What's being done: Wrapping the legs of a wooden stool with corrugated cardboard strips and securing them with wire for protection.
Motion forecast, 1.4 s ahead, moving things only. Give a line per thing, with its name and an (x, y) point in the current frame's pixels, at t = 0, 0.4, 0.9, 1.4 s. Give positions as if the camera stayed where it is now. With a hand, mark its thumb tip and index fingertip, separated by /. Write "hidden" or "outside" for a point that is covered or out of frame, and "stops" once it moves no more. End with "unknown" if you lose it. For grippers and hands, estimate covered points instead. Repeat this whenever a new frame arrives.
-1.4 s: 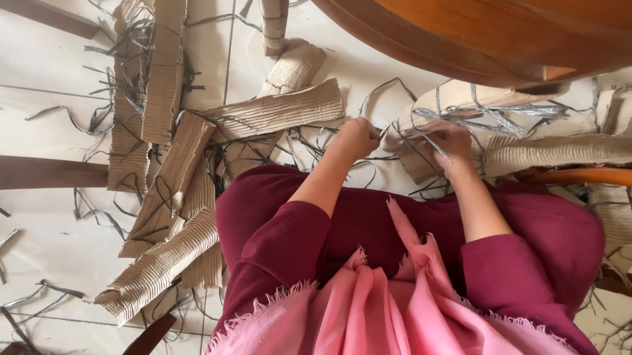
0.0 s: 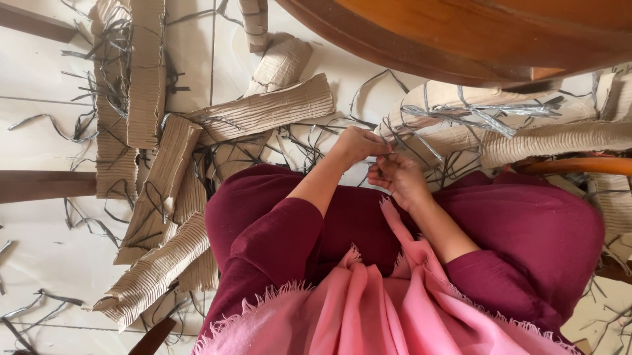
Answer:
left hand: (391, 148)/(384, 144) (387, 154)/(384, 152) (376, 155)/(379, 152) (379, 161)/(376, 161)
right hand: (380, 158)/(383, 161) (377, 167)/(379, 168) (385, 152)/(389, 145) (385, 149)/(381, 150)

